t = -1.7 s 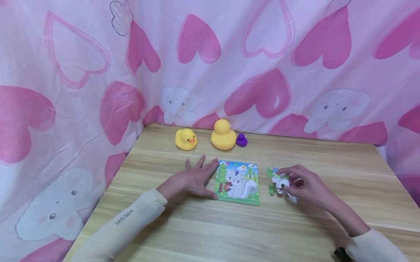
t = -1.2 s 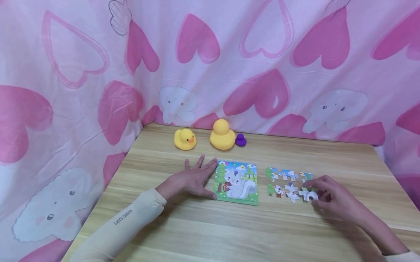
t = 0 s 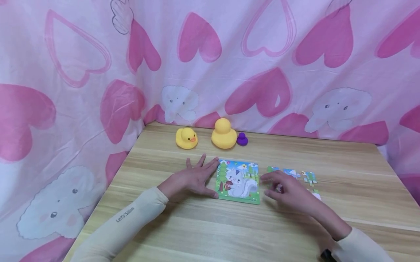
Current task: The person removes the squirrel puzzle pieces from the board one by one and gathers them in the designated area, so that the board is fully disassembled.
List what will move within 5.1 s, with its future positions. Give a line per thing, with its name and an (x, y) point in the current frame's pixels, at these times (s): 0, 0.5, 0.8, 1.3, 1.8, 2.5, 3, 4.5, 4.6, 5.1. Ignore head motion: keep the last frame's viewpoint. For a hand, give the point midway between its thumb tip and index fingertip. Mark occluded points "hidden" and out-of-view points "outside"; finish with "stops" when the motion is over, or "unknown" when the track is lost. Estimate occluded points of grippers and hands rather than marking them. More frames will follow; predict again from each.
squirrel puzzle piece with brown acorn: (225, 190) (225, 190) (225, 190) (225, 190) (225, 189) (242, 190) (279, 203) hidden hidden (280, 213)
right hand: (264, 188) (230, 195) (226, 192) (225, 190) (225, 190) (242, 190) (280, 206) (240, 193) stops

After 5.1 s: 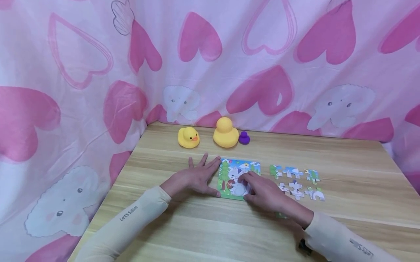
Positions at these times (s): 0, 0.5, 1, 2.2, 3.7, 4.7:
squirrel puzzle piece with white body: (239, 190) (239, 190) (239, 189) (290, 198) hidden hidden
right hand: (241, 191) (241, 193) (239, 193) (291, 203) (272, 199) (251, 191)

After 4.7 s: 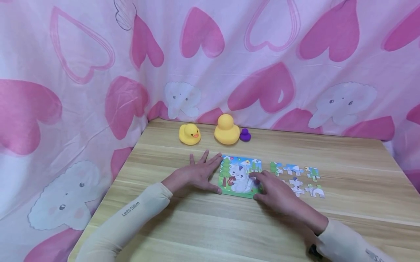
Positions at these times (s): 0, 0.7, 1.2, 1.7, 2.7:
squirrel puzzle piece with grassy corner: (253, 189) (253, 189) (253, 187) (272, 186) (326, 210)
right hand: (252, 188) (251, 190) (252, 189) (273, 188) (328, 212)

